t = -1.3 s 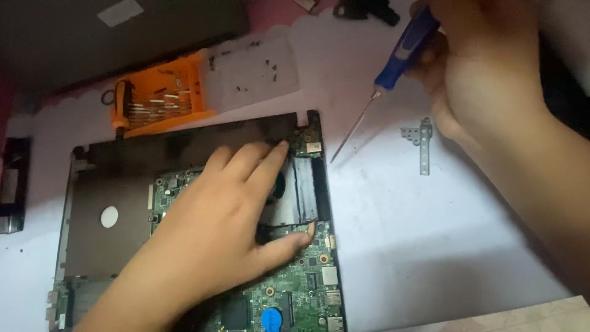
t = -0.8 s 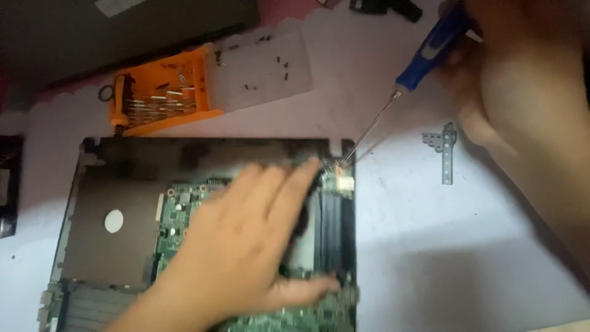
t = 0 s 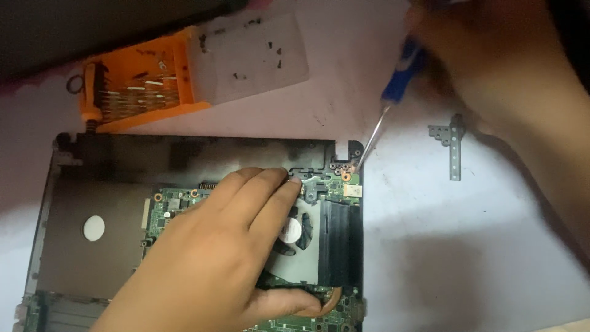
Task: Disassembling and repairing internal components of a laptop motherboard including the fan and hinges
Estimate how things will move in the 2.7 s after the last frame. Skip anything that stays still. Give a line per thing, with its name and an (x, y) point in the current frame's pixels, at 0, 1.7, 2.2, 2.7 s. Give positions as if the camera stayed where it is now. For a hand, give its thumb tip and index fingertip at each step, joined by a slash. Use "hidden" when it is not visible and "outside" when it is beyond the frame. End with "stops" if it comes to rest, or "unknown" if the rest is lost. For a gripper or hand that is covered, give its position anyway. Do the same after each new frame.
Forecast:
open laptop base with green motherboard: (197, 266) (188, 261) (182, 261) (179, 260)
left hand: (321, 308)/(294, 180) (324, 281)/(278, 195) (318, 287)/(271, 206) (316, 284)/(272, 204)

